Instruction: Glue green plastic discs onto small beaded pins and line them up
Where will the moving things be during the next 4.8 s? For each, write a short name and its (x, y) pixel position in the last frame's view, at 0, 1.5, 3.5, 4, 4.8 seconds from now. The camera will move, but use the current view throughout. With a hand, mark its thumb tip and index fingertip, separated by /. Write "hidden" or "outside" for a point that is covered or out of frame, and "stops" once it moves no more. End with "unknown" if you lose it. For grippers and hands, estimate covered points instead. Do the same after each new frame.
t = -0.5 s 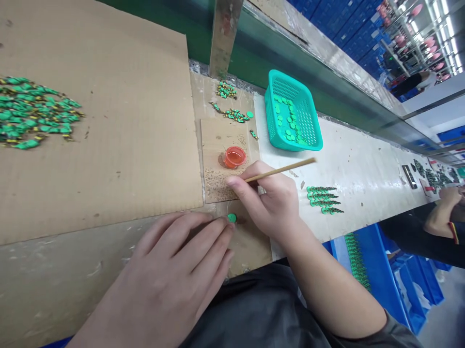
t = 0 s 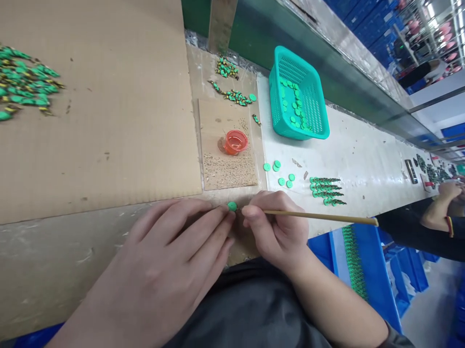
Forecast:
wooden glue stick with needle tip: (309, 216) (305, 251) hidden hidden (317, 204)
green plastic disc: (232, 206) (231, 205) (229, 215) stops
green and gold beaded pin: hidden hidden hidden (283, 325) (235, 224)
right hand: (241, 210)/(250, 225) (262, 213)/(249, 215) unknown

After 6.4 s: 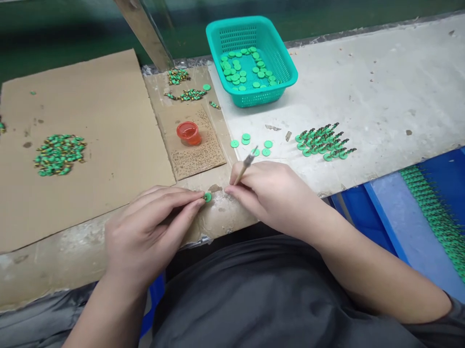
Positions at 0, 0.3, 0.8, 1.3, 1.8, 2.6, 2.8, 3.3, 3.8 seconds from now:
wooden glue stick with needle tip: (243, 169) (222, 169) (217, 177) (227, 156) (213, 155) (267, 139) (280, 185) (278, 196) (360, 185)
green plastic disc: (208, 196) (208, 196) (208, 197) (209, 197) (206, 198) (207, 197) (198, 214) (191, 232) (291, 174)
green and gold beaded pin: (205, 196) (205, 197) (205, 198) (204, 199) (203, 199) (201, 197) (184, 210) (172, 223) (298, 169)
left hand: (204, 200)/(206, 202) (203, 196)/(202, 199) (201, 197)/(204, 201) (200, 201)/(204, 202) (198, 200)/(202, 201) (198, 199)/(200, 199) (192, 204)/(188, 207) (175, 215)/(179, 223) (300, 167)/(288, 174)
right hand: (223, 186)/(225, 195) (194, 193)/(206, 208) (189, 199)/(198, 205) (198, 184)/(206, 196) (194, 189)/(210, 199) (213, 174)/(233, 186) (235, 207)/(247, 221) (237, 210)/(243, 224) (364, 212)/(348, 220)

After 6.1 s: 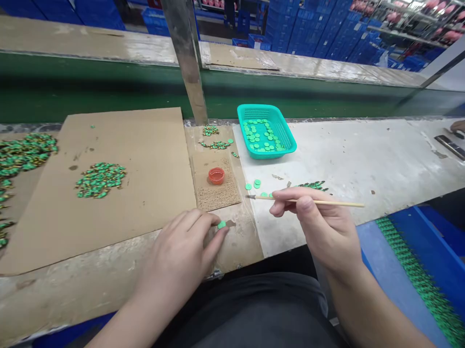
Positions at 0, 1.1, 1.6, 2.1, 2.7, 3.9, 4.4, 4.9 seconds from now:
wooden glue stick with needle tip: (305, 201) (228, 150) (228, 152) (230, 181) (253, 217) (246, 178) (236, 153) (237, 153)
left hand: (221, 227)/(216, 229) (212, 255)/(222, 248) (210, 254)/(221, 247) (210, 256)/(223, 247) (213, 257)/(227, 235) (217, 252)/(226, 233) (213, 252)/(225, 236) (213, 251)/(225, 237)
right hand: (294, 197)/(275, 196) (204, 161)/(218, 175) (202, 162)/(218, 176) (207, 186)/(219, 198) (220, 218)/(226, 230) (232, 181)/(222, 187) (208, 167)/(219, 179) (207, 165)/(217, 178)

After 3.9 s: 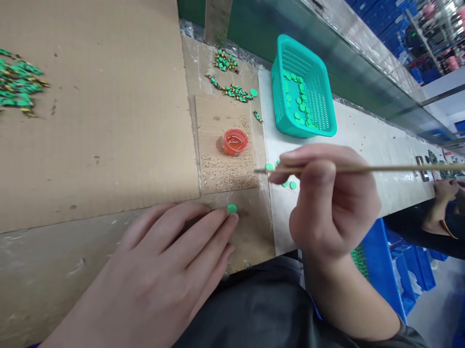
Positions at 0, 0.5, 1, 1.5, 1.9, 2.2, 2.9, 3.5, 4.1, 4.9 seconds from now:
wooden glue stick with needle tip: (360, 169) (299, 113) (305, 114) (281, 150) (319, 174) (312, 241) (310, 218) (344, 228) (297, 265) (297, 265)
left hand: (225, 249)/(237, 223) (220, 248)/(233, 226) (219, 247)/(233, 227) (221, 246)/(232, 230) (220, 246)/(231, 227) (221, 250)/(233, 228) (223, 249)/(238, 225) (225, 246)/(234, 225) (226, 246)/(236, 229) (141, 221)/(161, 213)
right hand: (306, 164)/(275, 167) (240, 123)/(249, 149) (242, 118)/(249, 147) (236, 157)/(244, 179) (257, 174)/(249, 176) (240, 224)/(247, 235) (242, 213)/(248, 225) (276, 207)/(266, 208) (261, 236)/(250, 241) (263, 242)/(252, 244)

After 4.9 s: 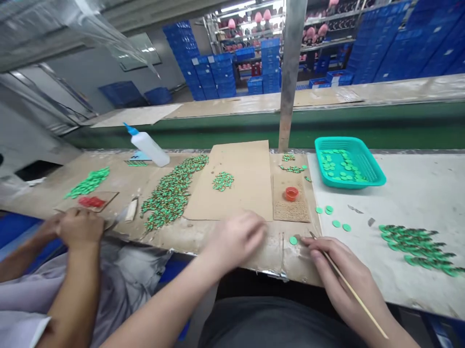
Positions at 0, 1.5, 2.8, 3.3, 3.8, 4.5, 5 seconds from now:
wooden glue stick with needle tip: (347, 283) (372, 312) (350, 224) (328, 228) (302, 242) (319, 210) (303, 226)
green and gold beaded pin: hidden (303, 270) (299, 234) hidden hidden (299, 236) (299, 237)
left hand: (254, 219)/(259, 224) (295, 261)/(301, 270) (299, 237)/(299, 237) (299, 234)/(298, 237) (295, 235)/(300, 240) (297, 233)/(298, 236) (298, 233)/(298, 236)
right hand: (313, 252)/(305, 252) (321, 265)/(318, 258) (318, 232)/(321, 245) (303, 233)/(297, 240) (297, 237)/(289, 241) (295, 231)/(299, 240) (294, 232)/(289, 236)

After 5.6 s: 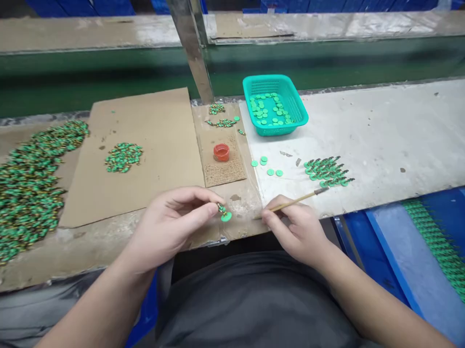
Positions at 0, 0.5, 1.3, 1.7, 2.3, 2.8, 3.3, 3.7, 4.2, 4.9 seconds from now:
wooden glue stick with needle tip: (294, 202) (293, 206) (258, 174) (251, 179) (263, 176) (243, 206) (270, 197) (266, 197) (304, 190) (298, 189)
green plastic disc: (226, 217) (235, 220) (242, 210) (241, 211) (243, 210) (242, 210) (242, 210) (241, 210) (241, 211) (249, 218)
green and gold beaded pin: (222, 208) (231, 210) (240, 210) (240, 210) (240, 210) (240, 210) (240, 210) (239, 210) (238, 211) (245, 209)
left hand: (229, 205)/(223, 208) (233, 205)/(233, 210) (233, 209)/(238, 210) (235, 208)/(238, 210) (236, 209)/(238, 210) (234, 208)/(235, 213) (236, 211)/(235, 214) (235, 209)/(235, 214) (235, 212)/(240, 207) (248, 204)/(237, 212)
right hand: (262, 212)/(263, 226) (262, 213)/(263, 225) (238, 202)/(243, 212) (236, 207)/(236, 213) (240, 201)/(243, 212) (236, 211)/(233, 219) (243, 210)/(241, 217) (239, 212)/(237, 218) (264, 202)/(267, 212) (286, 212)/(270, 209)

